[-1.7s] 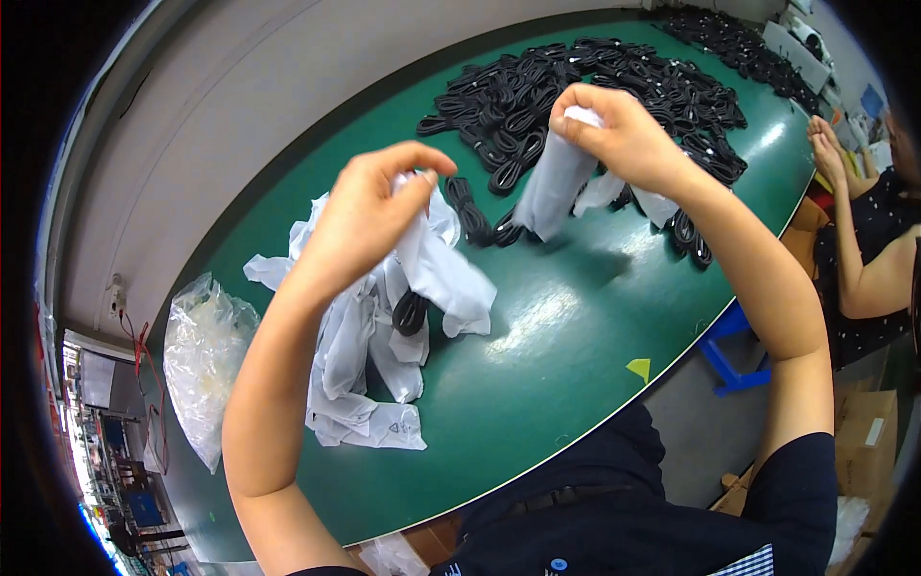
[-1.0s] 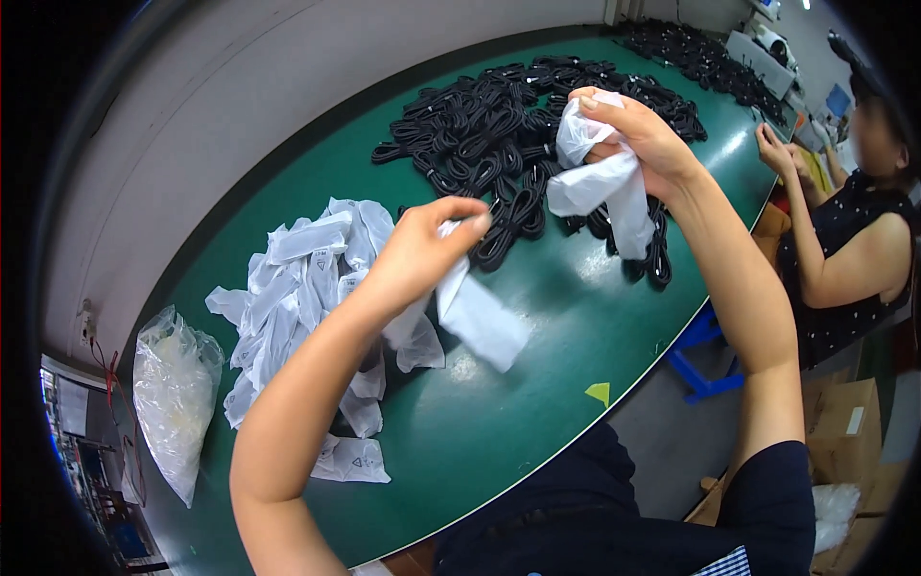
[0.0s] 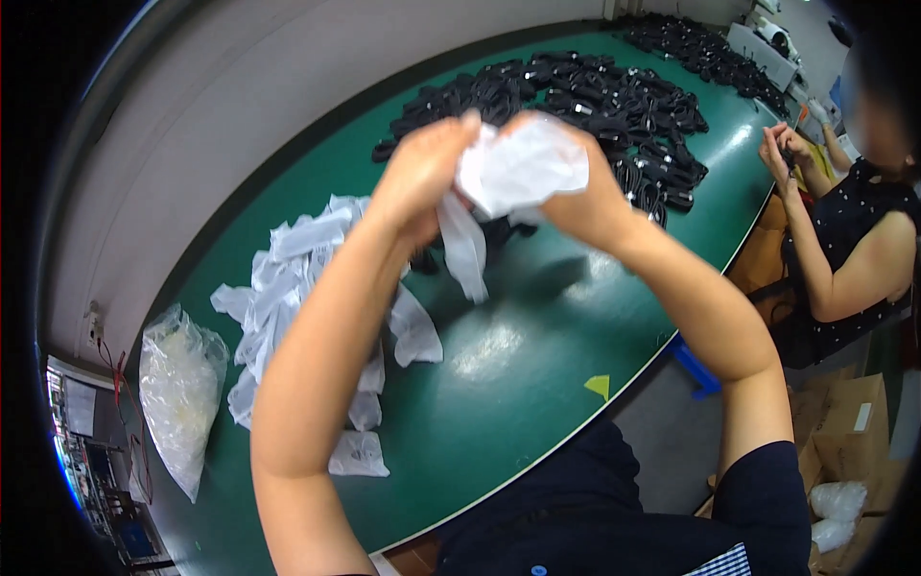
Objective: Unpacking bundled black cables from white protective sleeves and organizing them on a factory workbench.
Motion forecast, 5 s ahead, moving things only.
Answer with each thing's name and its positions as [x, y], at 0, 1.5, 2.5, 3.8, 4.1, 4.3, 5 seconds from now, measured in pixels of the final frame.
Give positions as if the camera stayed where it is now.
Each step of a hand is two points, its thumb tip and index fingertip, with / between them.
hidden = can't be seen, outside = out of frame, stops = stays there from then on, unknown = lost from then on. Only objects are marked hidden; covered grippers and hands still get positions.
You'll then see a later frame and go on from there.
bunch of white sleeves: [525, 168] [608, 125] [516, 119] [401, 199] [214, 466] [185, 566] hidden
white protective sleeve: hidden [447, 213] [485, 143] hidden hidden hidden hidden
bundled black cable: hidden [417, 318] [417, 318] [417, 318] [417, 318] [417, 318] [398, 263]
left hand: [471, 117]/[482, 140] [426, 130]/[428, 144] [514, 14]/[522, 47] [317, 223]/[336, 193] unknown
right hand: [505, 175]/[505, 143] [618, 54]/[597, 55] [523, 16]/[504, 22] [426, 170]/[419, 173] unknown

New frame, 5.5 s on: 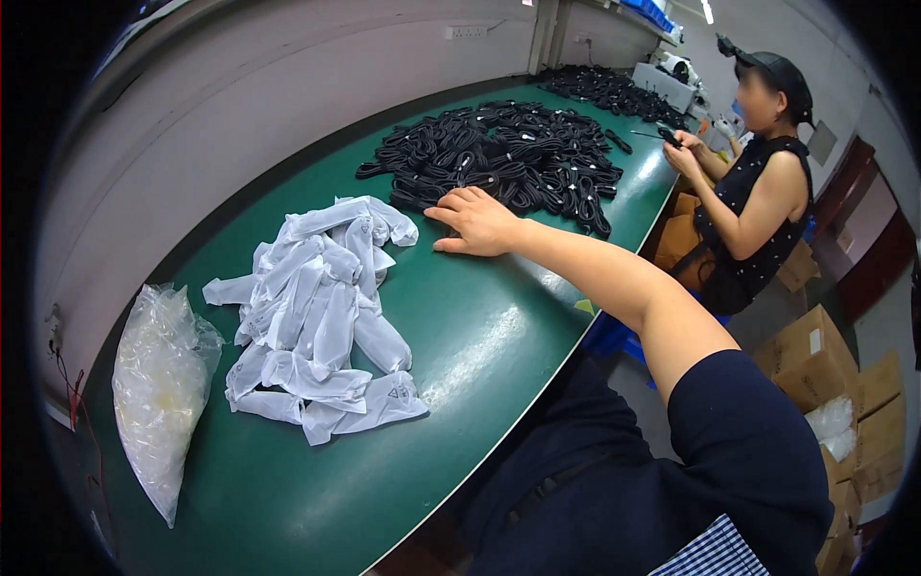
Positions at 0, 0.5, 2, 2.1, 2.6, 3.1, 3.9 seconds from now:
bunch of white sleeves: hidden hidden [473, 158] [483, 142] [360, 248] [428, 271] [512, 186]
left hand: [388, 543]/[368, 525] outside unknown
right hand: [440, 247]/[430, 211] [450, 214]/[448, 190] [466, 116]/[464, 129] [475, 97]/[470, 111] [355, 214]/[353, 209] [402, 225]/[403, 227] [477, 148]/[472, 152]

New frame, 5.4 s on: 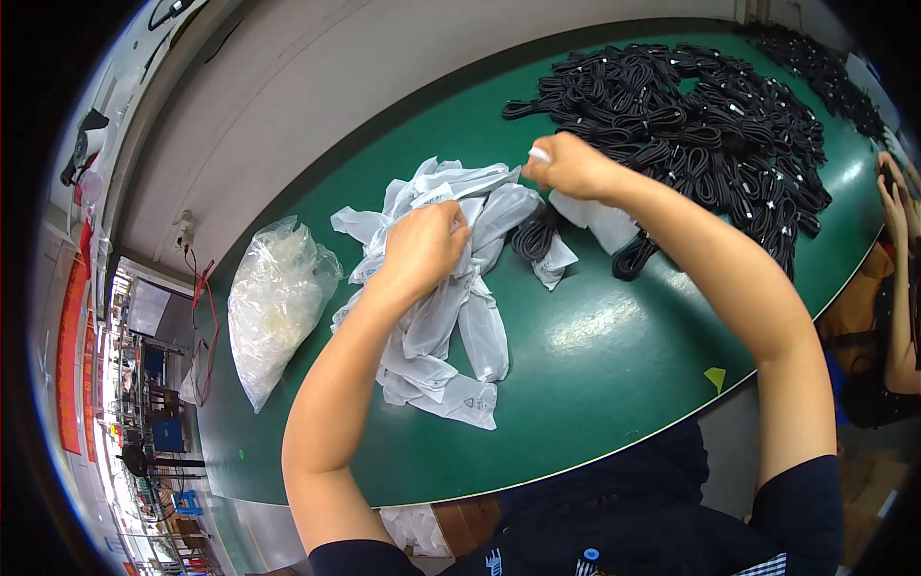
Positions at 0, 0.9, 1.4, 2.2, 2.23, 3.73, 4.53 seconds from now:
bunch of white sleeves: [597, 216] [616, 144] [634, 131] [647, 257] [649, 254] [642, 246] [654, 256]
pair of white sleeves: [458, 238] [454, 204] [558, 136] hidden hidden hidden hidden
white protective sleeve: hidden [516, 226] [516, 226] [516, 226] [516, 226] [509, 202] [544, 104]
bundled black cable: [535, 233] [535, 233] [535, 233] [535, 233] [535, 233] [555, 228] [568, 222]
left hand: [469, 232]/[453, 227] [472, 143]/[463, 153] [547, 0]/[575, 32] [515, 269]/[507, 249] [513, 267]/[505, 247] [512, 203]/[503, 192] [504, 47]/[503, 56]
right hand: [524, 172]/[533, 174] [569, 87]/[575, 92] [565, 39]/[549, 64] [606, 269]/[585, 250] [600, 269]/[579, 251] [584, 255]/[570, 242] [589, 266]/[575, 247]

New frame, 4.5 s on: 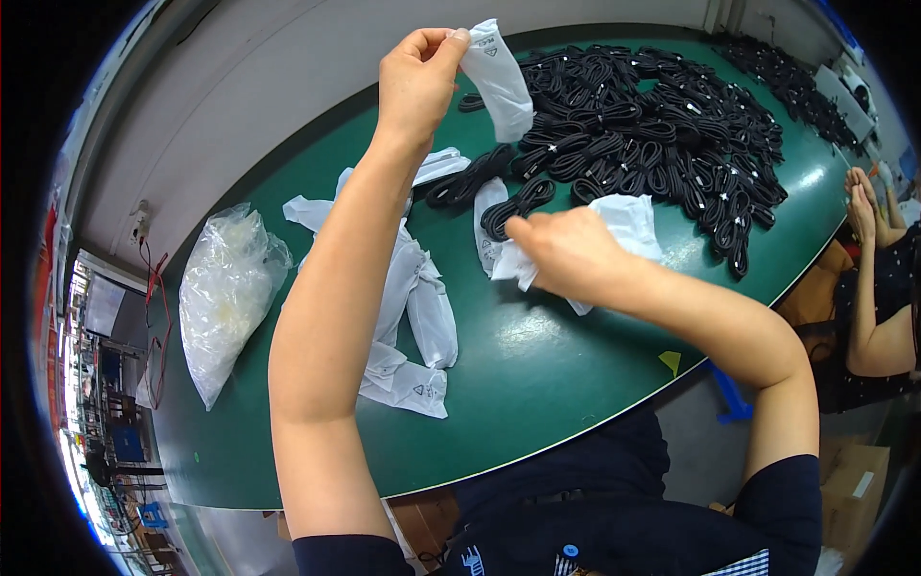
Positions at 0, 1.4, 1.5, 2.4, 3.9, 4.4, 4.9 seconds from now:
bunch of white sleeves: [604, 242] [599, 101] [601, 107] [670, 82] [617, 121] [419, 141] [322, 527]
left hand: [465, 36]/[464, 46] [458, 160]/[454, 157] [454, 137]/[450, 140] [438, 164]/[439, 152] [639, 134]/[612, 85] [400, 104]/[427, 100] [319, 526]/[308, 523]
right hand: [538, 252]/[525, 234] [596, 54]/[590, 53] [597, 60]/[589, 55] [656, 53]/[656, 39] [643, 26]/[589, 35] [463, 186]/[441, 116] [615, 163]/[601, 145]

